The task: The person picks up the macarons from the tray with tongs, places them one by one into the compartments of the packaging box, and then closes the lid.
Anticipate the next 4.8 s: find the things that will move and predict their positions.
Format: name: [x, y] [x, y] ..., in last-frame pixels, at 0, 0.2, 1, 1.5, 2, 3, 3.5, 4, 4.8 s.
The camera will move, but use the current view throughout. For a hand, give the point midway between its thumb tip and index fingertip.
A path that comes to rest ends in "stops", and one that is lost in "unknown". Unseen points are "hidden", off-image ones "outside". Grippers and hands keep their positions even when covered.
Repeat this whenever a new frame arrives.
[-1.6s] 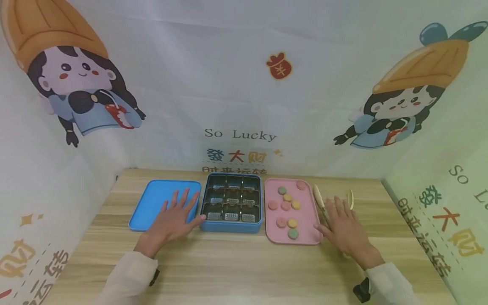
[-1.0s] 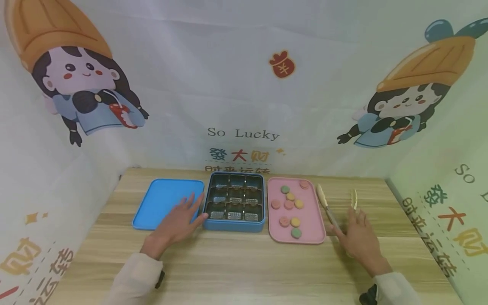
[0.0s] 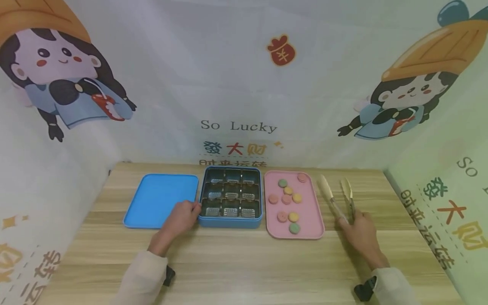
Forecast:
metal tongs with cream tips: [341, 202] [336, 198] [312, 194] [309, 193] [303, 188] [270, 191] [268, 192] [276, 186] [293, 194]
pink macaron: [302, 178] [302, 178] [302, 178] [300, 177] [293, 172] [256, 175] [253, 176] [251, 183] [251, 183]
right hand: [332, 214] [327, 213] [309, 203] [306, 202] [300, 200] [272, 204] [271, 202] [278, 201] [293, 207]

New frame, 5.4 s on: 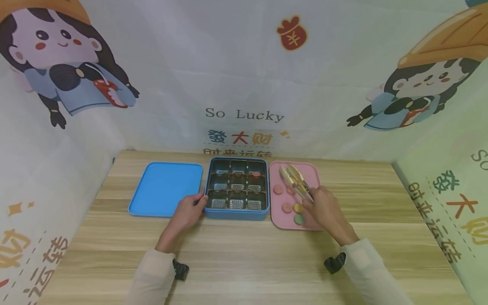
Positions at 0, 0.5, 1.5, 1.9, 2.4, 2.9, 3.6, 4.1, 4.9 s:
metal tongs with cream tips: [297, 184] [296, 185] [275, 189] [273, 194] [275, 195] [292, 190] [299, 202] [299, 202] [294, 196]
green macaron: [287, 175] [285, 173] [257, 176] [255, 181] [255, 187] stops
pink macaron: [278, 190] [278, 190] [278, 190] [278, 190] [278, 190] [278, 190] [278, 190] [280, 188] [272, 179]
right hand: [297, 197] [296, 195] [278, 198] [278, 203] [279, 203] [293, 201] [298, 214] [299, 214] [299, 204]

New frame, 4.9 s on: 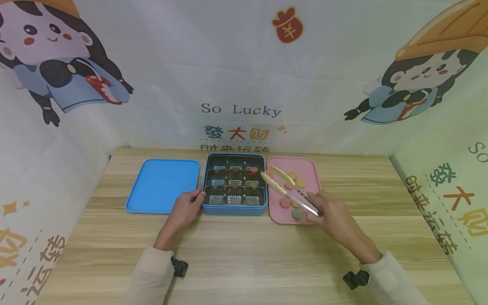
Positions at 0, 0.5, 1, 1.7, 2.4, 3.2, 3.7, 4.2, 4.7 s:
metal tongs with cream tips: [292, 191] [283, 203] [283, 206] [309, 188] [306, 183] [294, 173] [266, 169] [254, 173] [258, 173]
pink macaron: [269, 175] [256, 189] [251, 200] stops
yellow macaron: [292, 176] [292, 176] [292, 176] [292, 176] [293, 175] [278, 158] [251, 155] [237, 160] [236, 169]
right hand: [296, 199] [290, 208] [288, 210] [309, 198] [306, 195] [294, 186] [269, 180] [258, 186] [262, 184]

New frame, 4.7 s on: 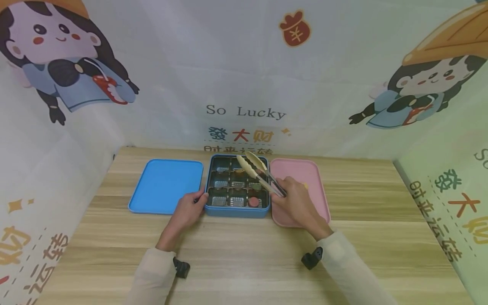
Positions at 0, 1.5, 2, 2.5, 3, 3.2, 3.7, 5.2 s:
metal tongs with cream tips: [262, 175] [322, 203] [324, 204] [321, 199] [303, 191] [293, 189] [267, 187] [302, 195]
yellow macaron: [305, 186] [304, 185] [305, 185] [304, 181] [286, 173] [275, 171] [247, 169] [238, 185]
right hand: [265, 186] [321, 211] [321, 211] [318, 206] [303, 200] [293, 198] [270, 195] [303, 203]

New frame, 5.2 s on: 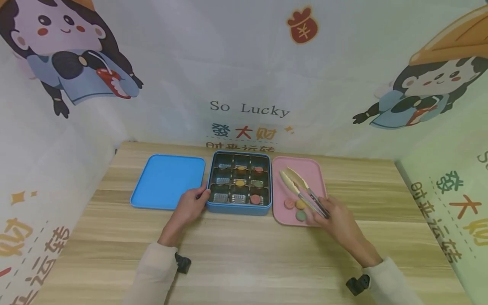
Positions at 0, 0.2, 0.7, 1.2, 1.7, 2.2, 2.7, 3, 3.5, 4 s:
metal tongs with cream tips: [304, 194] [310, 198] [312, 200] [306, 195] [291, 191] [270, 201] [264, 204] [271, 201] [301, 203] [312, 216]
pink macaron: [294, 186] [294, 186] [296, 184] [290, 179] [274, 173] [249, 184] [241, 191] [238, 200] stops
right hand: [305, 202] [310, 206] [311, 208] [306, 203] [292, 202] [276, 207] [271, 210] [277, 207] [304, 210] [315, 221]

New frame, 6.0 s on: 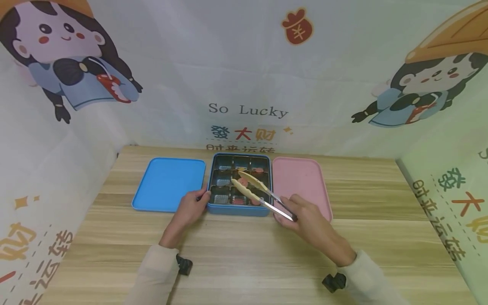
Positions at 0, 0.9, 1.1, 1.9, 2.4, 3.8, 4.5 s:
metal tongs with cream tips: [265, 197] [244, 204] [245, 205] [270, 200] [305, 205] [319, 204] [292, 187]
pink macaron: [242, 181] [224, 193] [224, 194] [221, 201] stops
yellow macaron: [301, 204] [301, 204] [301, 204] [301, 204] [301, 204] [298, 190] [271, 169]
right hand: [269, 204] [254, 208] [254, 208] [275, 207] [307, 211] [319, 212] [294, 196]

